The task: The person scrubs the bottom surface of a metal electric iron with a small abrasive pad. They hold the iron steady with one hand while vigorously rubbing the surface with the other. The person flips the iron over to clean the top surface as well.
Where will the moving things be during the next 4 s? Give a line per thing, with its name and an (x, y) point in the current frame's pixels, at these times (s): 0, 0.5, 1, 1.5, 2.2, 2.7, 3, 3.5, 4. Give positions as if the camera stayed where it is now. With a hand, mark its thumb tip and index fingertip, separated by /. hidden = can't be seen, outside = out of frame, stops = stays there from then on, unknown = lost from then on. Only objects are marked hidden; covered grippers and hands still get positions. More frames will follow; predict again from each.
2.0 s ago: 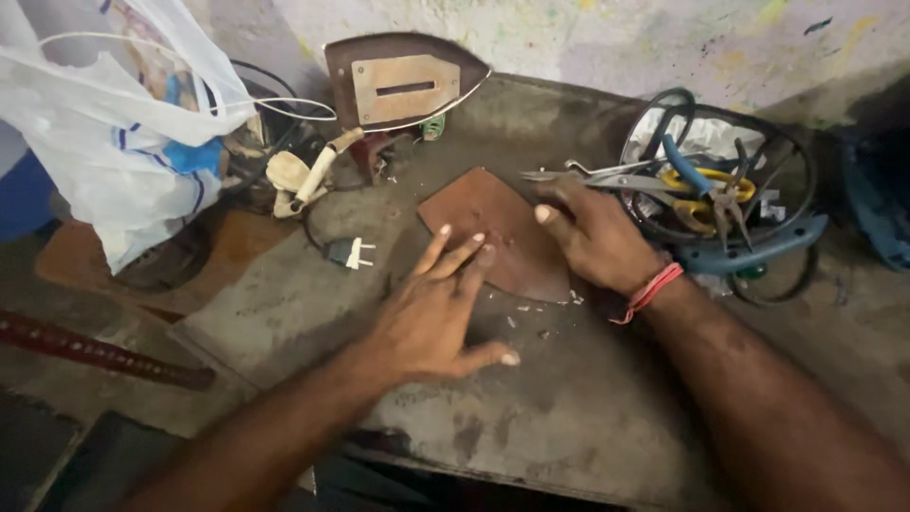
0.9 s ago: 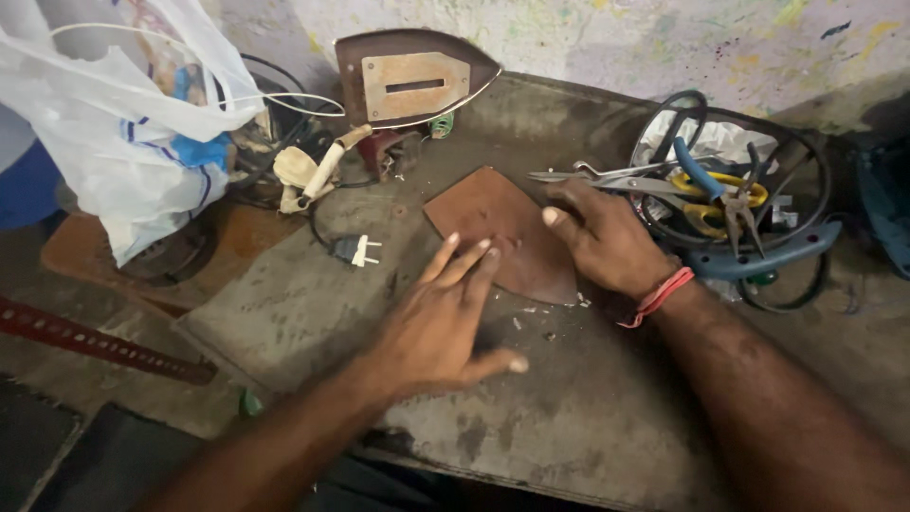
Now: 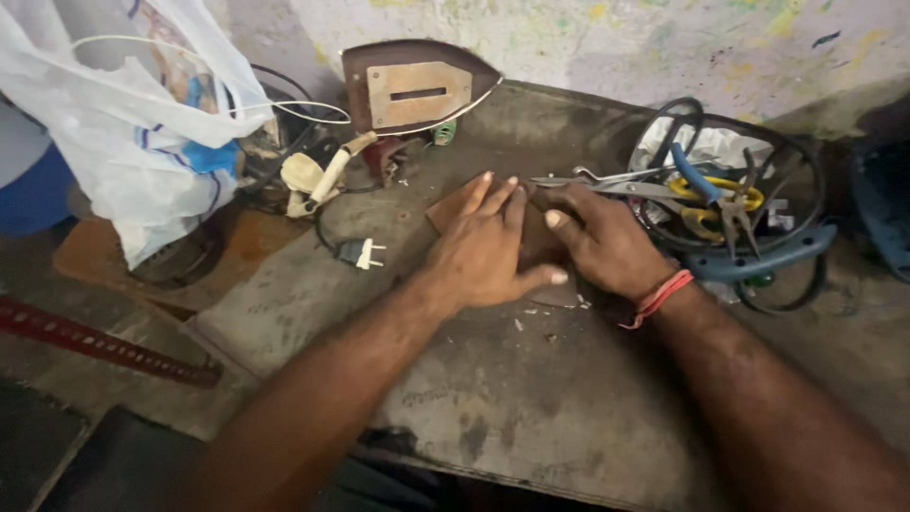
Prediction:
rusty brown iron plate: (529, 245) (526, 246) (527, 247) (523, 241) (514, 240) (504, 238) (510, 239) stops
small reddish abrasive strip: hidden hidden hidden hidden (491, 239) (440, 188) (465, 216) (467, 215) hidden
left hand: (563, 278)/(514, 182) (562, 272)/(515, 178) (560, 288)/(512, 189) (544, 311)/(506, 209) (462, 305)/(478, 250) (408, 209)/(413, 187) (438, 234)/(438, 203) (470, 289)/(457, 214) (502, 279)/(482, 190)

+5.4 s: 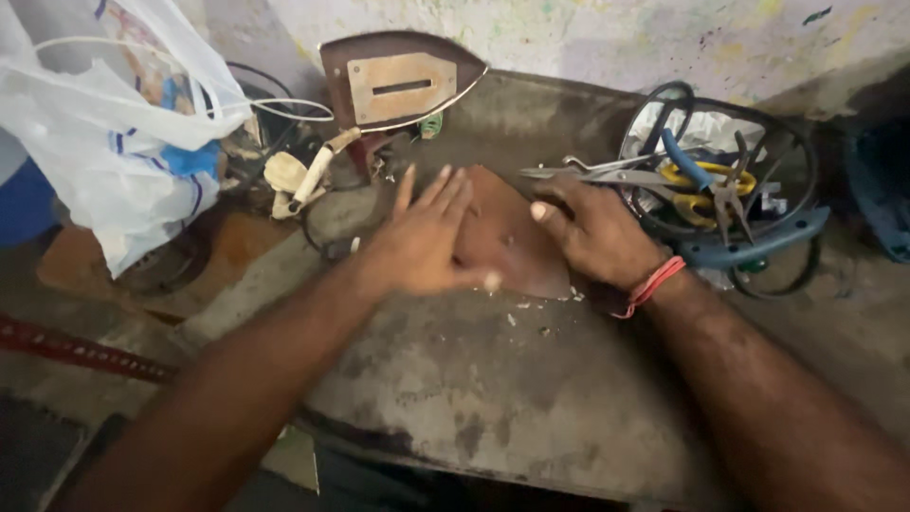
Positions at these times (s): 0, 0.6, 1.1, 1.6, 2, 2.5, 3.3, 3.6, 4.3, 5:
left hand: (493, 285)/(461, 179) (510, 253)/(478, 163) (499, 266)/(458, 179) (497, 268)/(460, 181) (465, 331)/(435, 230) (465, 326)/(427, 222) (494, 262)/(448, 175) (466, 303)/(433, 209) (461, 308)/(427, 215) (502, 262)/(458, 177)

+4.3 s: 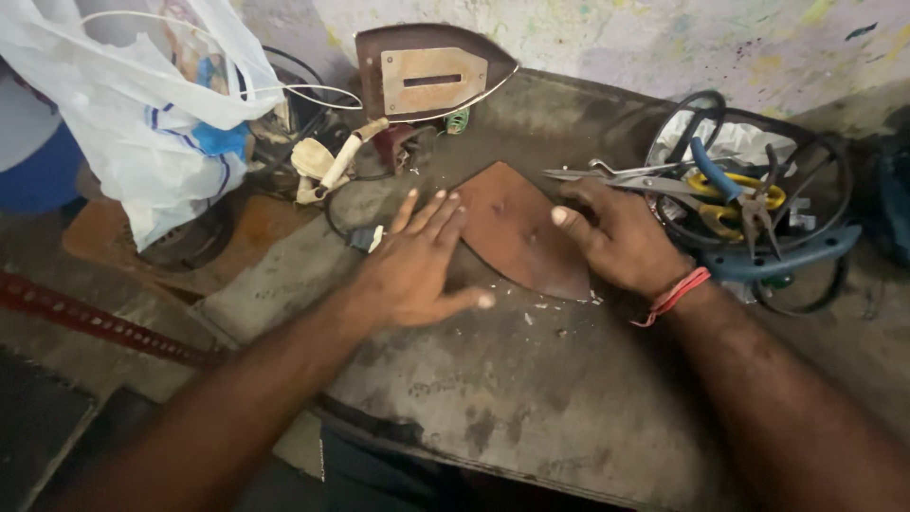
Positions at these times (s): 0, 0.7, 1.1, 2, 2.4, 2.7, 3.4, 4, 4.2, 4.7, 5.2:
rusty brown iron plate: (522, 232) (525, 232) (523, 232) (528, 225) (526, 232) (520, 225) (525, 232) (538, 251) (538, 251) (523, 233) (498, 223)
small reddish abrasive strip: hidden hidden (483, 219) (498, 156) (489, 179) (480, 200) (481, 193) (546, 178) (561, 187) (552, 206) (540, 216)
left hand: (484, 300)/(455, 204) (529, 256)/(488, 167) (492, 339)/(466, 226) (535, 242)/(489, 153) (521, 263)/(478, 172) (504, 312)/(472, 205) (456, 213)/(473, 184) (550, 193)/(554, 106) (504, 145)/(486, 102) (510, 213)/(478, 153) (502, 193)/(490, 126)
right hand: (559, 213)/(565, 190) (557, 214)/(561, 190) (561, 214)/(564, 191) (560, 213)/(567, 190) (556, 213)/(563, 190) (559, 214)/(564, 190) (565, 210)/(568, 186) (555, 227)/(564, 191) (570, 213)/(564, 165) (564, 220)/(555, 198) (551, 232)/(538, 215)

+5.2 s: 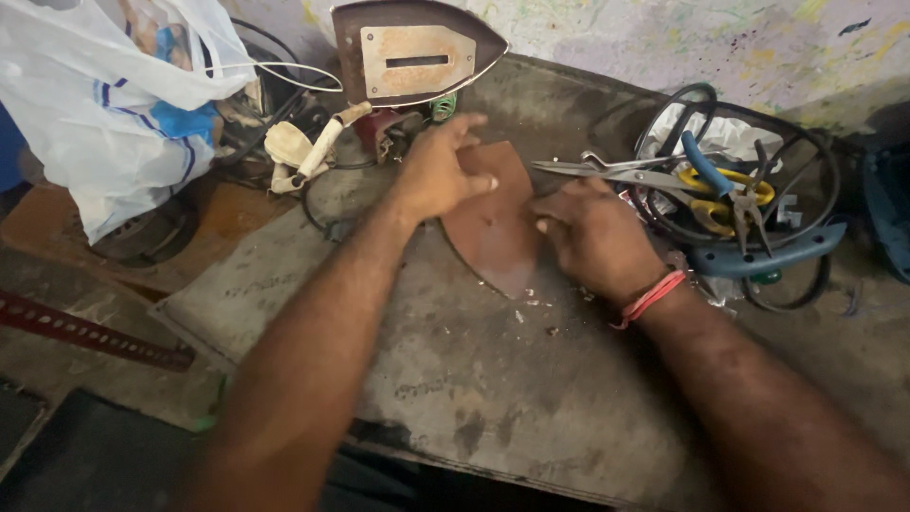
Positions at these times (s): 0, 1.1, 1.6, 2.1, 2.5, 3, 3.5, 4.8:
small reddish abrasive strip: (535, 210) (492, 179) (514, 191) (516, 226) (526, 228) (514, 194) (508, 172) (527, 241)
left hand: (493, 186)/(481, 115) (465, 145)/(469, 112) stops
right hand: (546, 226)/(533, 209) (518, 205)/(499, 193) (538, 221)/(523, 207) (547, 256)/(517, 230) (541, 266)/(509, 227) (537, 241)/(523, 212) (527, 201)/(521, 191) (551, 276)/(518, 240)

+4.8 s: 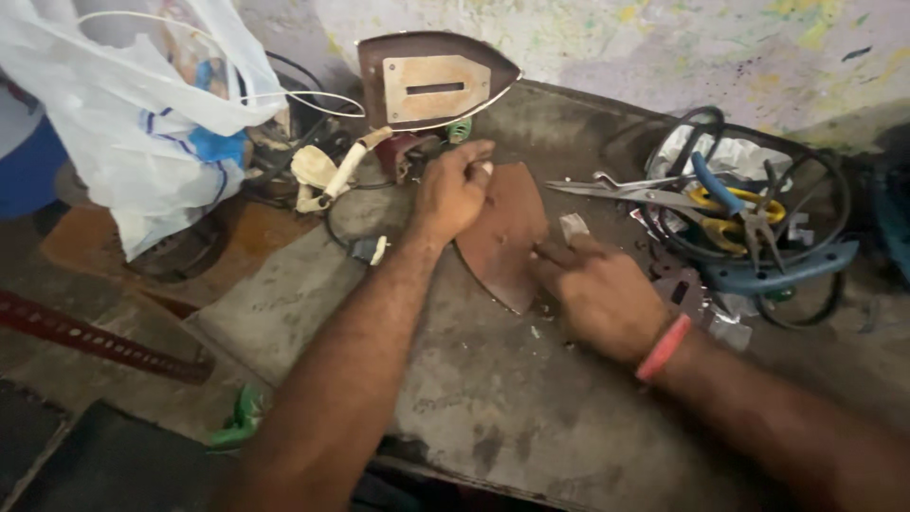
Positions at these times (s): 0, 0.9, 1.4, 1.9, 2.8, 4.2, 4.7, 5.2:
small reddish abrasive strip: (540, 259) (527, 197) (525, 181) (522, 181) (535, 257) (502, 180) (504, 172) (516, 185)
right hand: (564, 293)/(531, 258) (539, 212)/(533, 203) (542, 210)/(531, 196) (536, 189)/(534, 189) (555, 294)/(541, 270) (516, 196)/(518, 194) (515, 187)/(520, 189) (534, 203)/(537, 204)

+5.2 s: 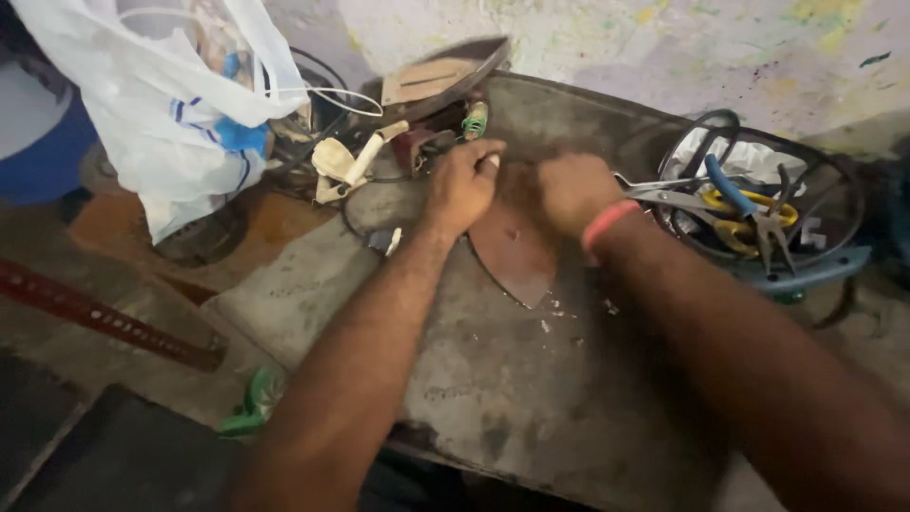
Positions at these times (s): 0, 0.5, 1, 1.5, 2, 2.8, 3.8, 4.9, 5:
small reddish abrasive strip: (526, 182) (530, 203) (536, 242) (544, 257) (541, 242) (539, 204) (554, 241) (551, 239) (548, 200)
right hand: (543, 201)/(546, 201) (549, 227)/(549, 224) (567, 276)/(559, 264) (565, 292)/(530, 257) (547, 271)/(526, 235) (560, 221)/(563, 218) (577, 270)/(550, 238) (565, 263)/(557, 247) (557, 232)/(562, 233)

